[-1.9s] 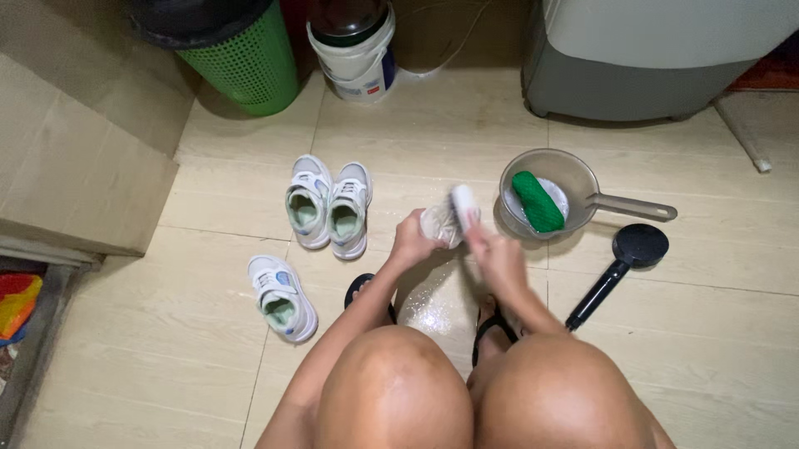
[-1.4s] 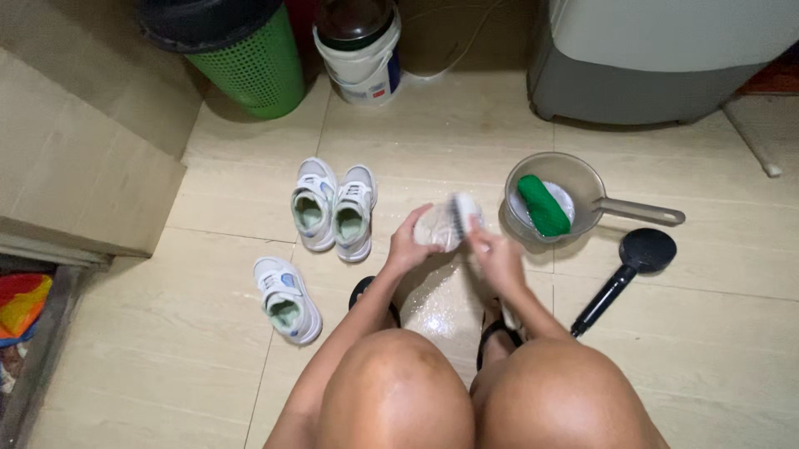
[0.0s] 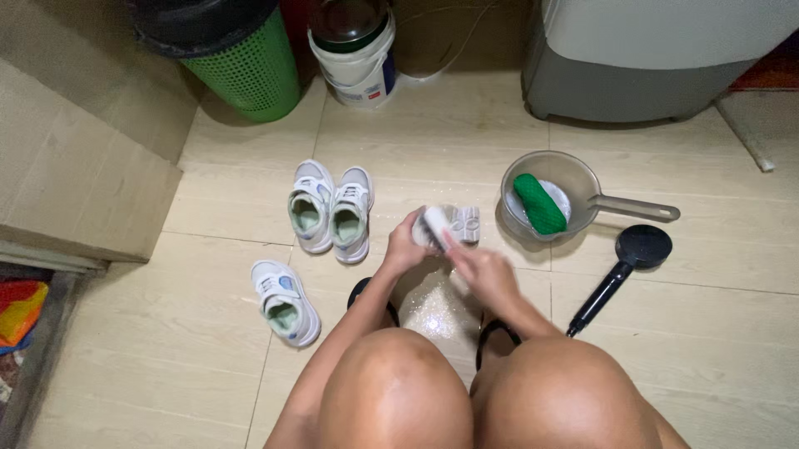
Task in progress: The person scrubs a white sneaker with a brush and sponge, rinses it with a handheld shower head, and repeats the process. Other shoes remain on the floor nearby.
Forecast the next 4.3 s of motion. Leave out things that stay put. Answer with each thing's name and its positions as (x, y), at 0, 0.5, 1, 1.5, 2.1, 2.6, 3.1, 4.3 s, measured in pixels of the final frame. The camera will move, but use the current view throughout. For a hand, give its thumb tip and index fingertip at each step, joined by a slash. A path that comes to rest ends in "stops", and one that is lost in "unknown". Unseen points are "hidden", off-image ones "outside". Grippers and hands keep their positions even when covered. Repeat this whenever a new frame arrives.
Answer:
white sneaker: (449, 226) (446, 225) (437, 229) (439, 225) (445, 217) (444, 215) (440, 209) (435, 213)
white scrub brush: (452, 246) (456, 240) (477, 233) (467, 231) (457, 239) (461, 252) (452, 250) (496, 227)
left hand: (442, 250)/(424, 203) (438, 255)/(424, 221) (438, 250)/(429, 214) (442, 259)/(430, 203) (444, 243)/(423, 194) (436, 243)/(425, 192) (436, 238)/(419, 191) (429, 247)/(399, 200)
right hand: (456, 252)/(446, 230) (460, 248)/(454, 227) (466, 250)/(460, 238) (462, 231)/(463, 211) (458, 247)/(454, 230) (468, 258)/(464, 238) (461, 258)/(458, 237) (490, 226)/(490, 210)

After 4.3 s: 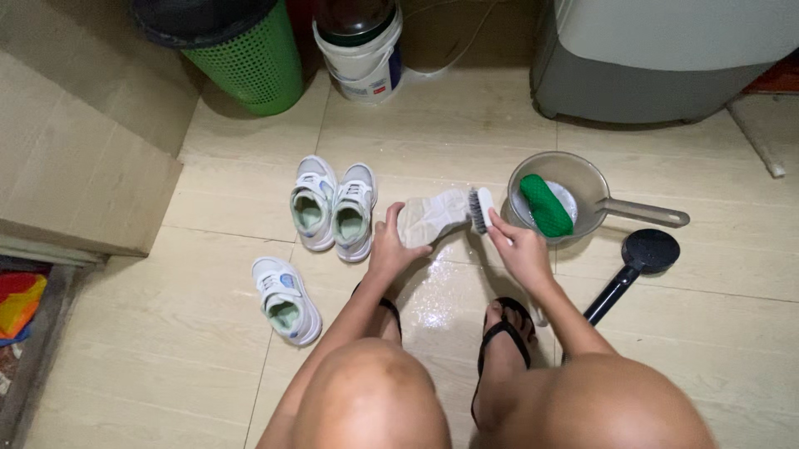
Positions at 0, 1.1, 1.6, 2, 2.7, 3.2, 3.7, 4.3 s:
white scrub brush: (498, 232) (459, 229) (467, 229) (487, 225) (481, 226) (470, 227) (469, 235) (486, 230)
right hand: (491, 231)/(492, 214) (455, 243)/(451, 231) (458, 233)/(457, 225) (471, 229)/(472, 223) (474, 228)/(471, 219) (465, 225)/(464, 217) (467, 241)/(468, 233) (469, 235)/(469, 228)

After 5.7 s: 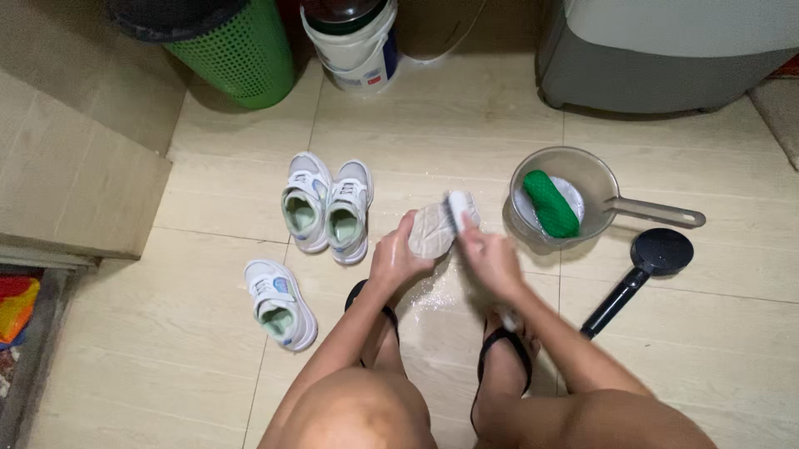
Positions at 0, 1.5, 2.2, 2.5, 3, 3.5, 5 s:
white sneaker: (439, 227) (458, 223) (447, 211) (435, 206) (440, 206) (446, 211) (439, 207)
white scrub brush: (471, 237) (519, 273) stops
black handheld shower head: (642, 272) (652, 280) (558, 241) (480, 215) (474, 201) (473, 200) (526, 209)
left hand: (429, 260)/(413, 211) (446, 254)/(438, 196) (442, 240)/(426, 186) (434, 220)/(424, 184) (432, 186)/(425, 178) (435, 187)/(439, 175) (391, 192)/(406, 189)
right hand: (458, 241)/(454, 231) (615, 275)/(647, 280) (537, 238)/(544, 253) (485, 231)/(496, 248) (485, 226)/(495, 246) (480, 227)/(486, 241) (561, 225)/(525, 230)

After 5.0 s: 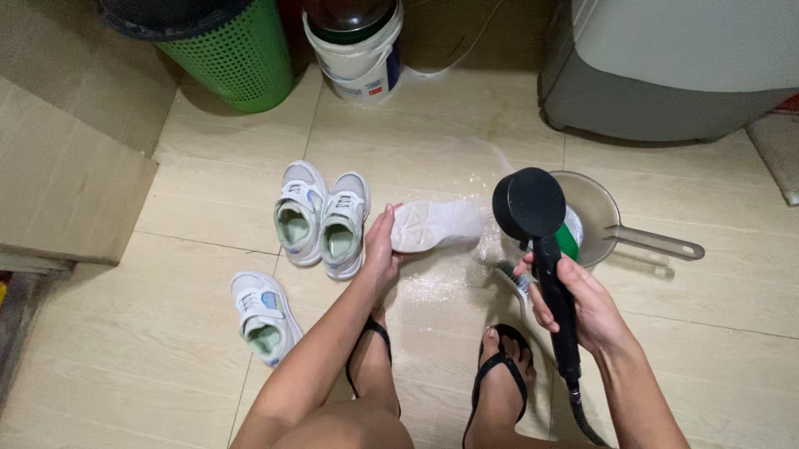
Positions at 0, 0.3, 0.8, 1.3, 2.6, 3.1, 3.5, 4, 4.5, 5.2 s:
white sneaker: (436, 226) (436, 225) (451, 228) (455, 239) (454, 241) (432, 257) (434, 255) (444, 240) (453, 232) (453, 230)
black handheld shower head: (544, 249) (588, 252) (659, 321) (614, 282) (615, 266) stops
green sponge: (567, 241) (567, 241) (567, 241) (567, 241) (543, 220) (451, 196) (429, 187) (454, 158) (556, 209) (533, 219)
left hand: (388, 208)/(402, 206) (388, 216)/(401, 209) (438, 259)/(418, 222) (444, 278)/(423, 232) (420, 249)/(421, 235) (410, 241)/(421, 231) stops
right hand: (567, 256)/(527, 257) (605, 259)/(569, 259) (654, 306)/(640, 319) (610, 278)/(602, 288) (527, 218)/(550, 202) (445, 213)/(447, 172) (423, 209)/(430, 162) (444, 178)/(468, 124) (546, 214)/(566, 215) (530, 239)/(550, 218)

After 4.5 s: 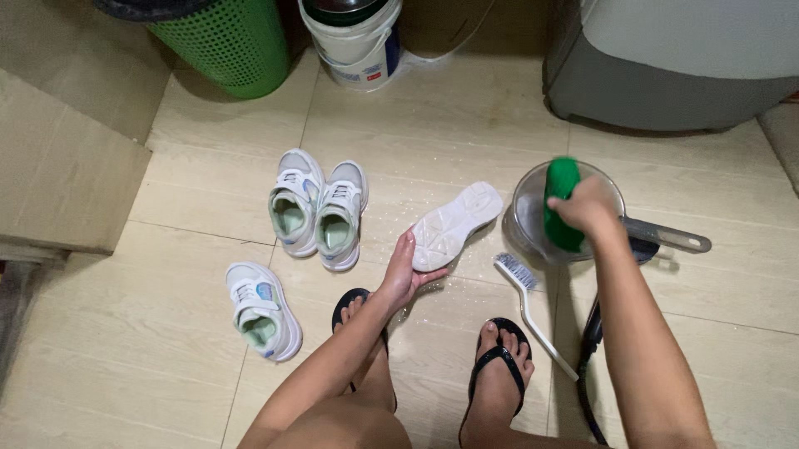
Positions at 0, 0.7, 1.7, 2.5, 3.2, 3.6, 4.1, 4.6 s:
white sneaker: (456, 226) (455, 224) (454, 230) (455, 227) (461, 228) (463, 228) (462, 214) (469, 215)
white scrub brush: (527, 311) (527, 311) (527, 311) (527, 311) (531, 298) (490, 271) (475, 264) (509, 247)
green sponge: (563, 203) (537, 213) (496, 138) (565, 207) (546, 220) stops
left hand: (408, 233)/(420, 226) (409, 232)/(420, 224) (414, 234)/(424, 225) (410, 236)/(422, 227) (419, 237)/(428, 234) (464, 282)/(424, 216) (449, 265)/(424, 228) (460, 267)/(446, 201)
right hand: (552, 208)/(573, 209) (534, 233)/(555, 212) (470, 165)/(494, 105) (554, 205)/(578, 185) (525, 313)/(539, 311) (485, 280)/(480, 249) (476, 273)/(474, 247) (497, 250)/(502, 226)

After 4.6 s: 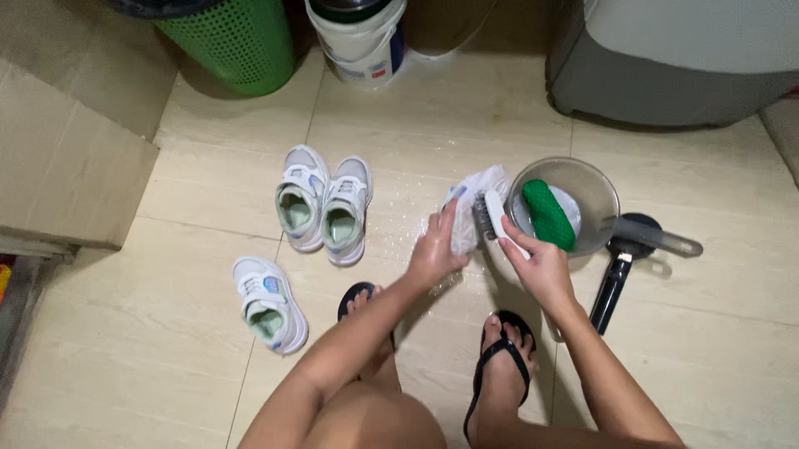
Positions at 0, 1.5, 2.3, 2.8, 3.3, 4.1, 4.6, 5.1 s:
white sneaker: (473, 210) (455, 233) (452, 236) (452, 239) (451, 238) (458, 241) (457, 237) (459, 234)
white scrub brush: (512, 239) (448, 289) (455, 278) (475, 269) (462, 276) (453, 281) (450, 279) (463, 260)
left hand: (464, 260)/(451, 196) (438, 277)/(421, 218) (436, 278)/(417, 222) (435, 278)/(417, 221) (434, 280)/(419, 224) (441, 283)/(424, 227) (443, 283)/(423, 225) (445, 277)/(424, 228)
right hand: (500, 242)/(505, 219) (450, 280)/(446, 253) (467, 281)/(463, 260) (465, 277)/(467, 259) (463, 279)/(458, 266) (462, 281)/(455, 262) (458, 270)/(450, 257) (457, 271)/(453, 246)

